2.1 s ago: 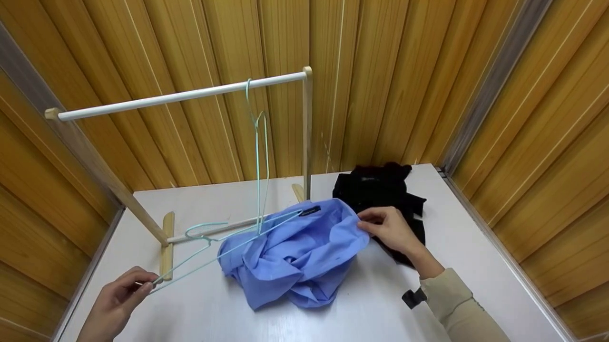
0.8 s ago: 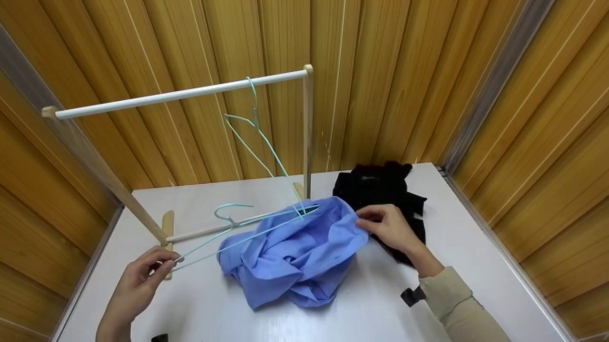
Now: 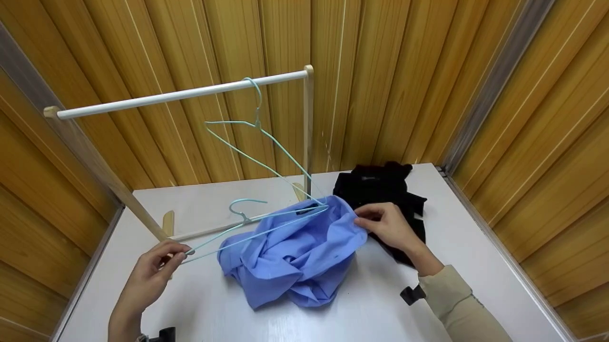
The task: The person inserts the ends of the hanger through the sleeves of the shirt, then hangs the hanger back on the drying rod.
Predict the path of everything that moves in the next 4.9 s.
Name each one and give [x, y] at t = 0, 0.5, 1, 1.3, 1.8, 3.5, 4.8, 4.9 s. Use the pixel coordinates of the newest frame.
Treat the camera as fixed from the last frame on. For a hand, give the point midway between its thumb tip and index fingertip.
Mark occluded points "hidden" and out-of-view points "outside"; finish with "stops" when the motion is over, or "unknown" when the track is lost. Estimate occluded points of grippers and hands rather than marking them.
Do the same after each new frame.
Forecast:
teal wire hanger: [251, 228] [257, 227] [261, 226] [263, 225] [267, 223] [283, 226] [296, 228] [297, 227]
right hand: [359, 221] [357, 222] [356, 223] [354, 224] [353, 225] [346, 224] [337, 222] [336, 221]

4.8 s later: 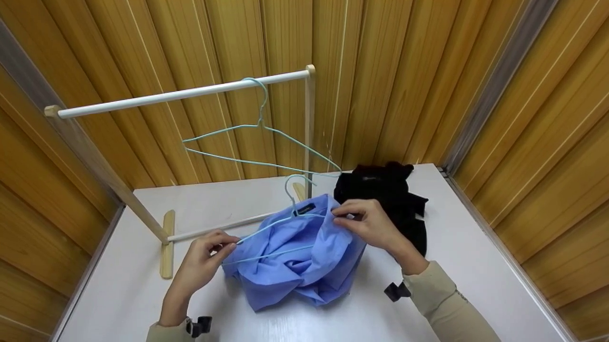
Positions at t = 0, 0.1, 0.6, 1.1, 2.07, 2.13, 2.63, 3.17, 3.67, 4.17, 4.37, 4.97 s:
light blue collared shirt: [297, 254] [297, 254] [302, 253] [305, 253] [311, 254] [311, 254] [313, 253] stops
teal wire hanger: [297, 228] [298, 227] [303, 224] [305, 223] [315, 224] stops
right hand: [338, 222] [337, 222] [334, 219] [329, 220] [315, 225] [315, 225] [312, 224] [314, 225] [323, 224] unknown

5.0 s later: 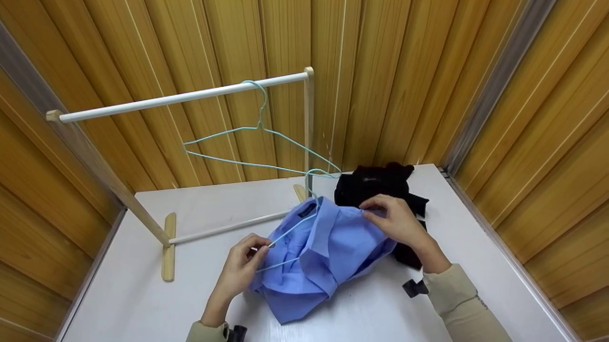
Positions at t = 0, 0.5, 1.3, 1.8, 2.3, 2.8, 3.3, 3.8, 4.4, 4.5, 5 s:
teal wire hanger: [320, 228] [319, 228] [320, 229] [321, 231] [321, 231] [321, 231] [327, 223] [329, 220] [331, 218] stops
left hand: [275, 250] [274, 250] [275, 250] [277, 249] [277, 250] [276, 248] [253, 239] [238, 245] [254, 257] [257, 260] [271, 264]
right hand: [366, 215] [362, 217] [352, 217] [344, 217] [343, 217] [344, 216] [349, 212] [352, 210] [354, 208] stops

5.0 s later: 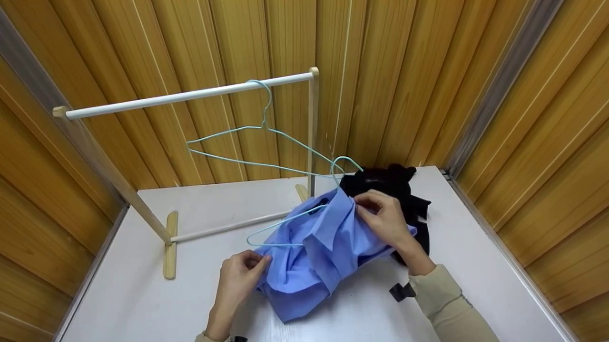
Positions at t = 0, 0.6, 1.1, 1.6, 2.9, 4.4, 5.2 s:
light blue collared shirt: [322, 253] [323, 252] [323, 252] [322, 250] [314, 248] [314, 242] [316, 242]
left hand: [273, 263] [279, 272] [271, 266] [262, 257] [246, 248] [238, 236] [245, 238]

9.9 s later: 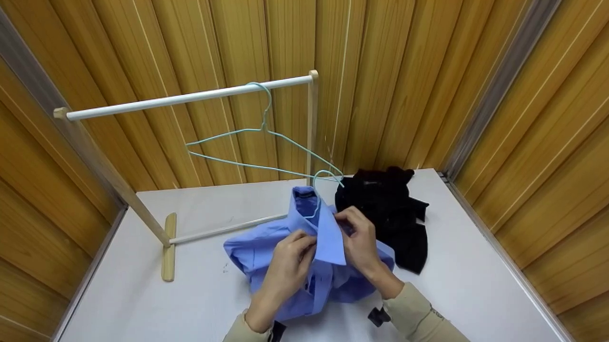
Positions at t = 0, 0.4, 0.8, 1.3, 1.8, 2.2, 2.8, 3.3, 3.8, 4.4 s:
left hand: [324, 247] [323, 246] [317, 244] [303, 244] [265, 233] [261, 234] [271, 238] [279, 240] [279, 243] [272, 241]

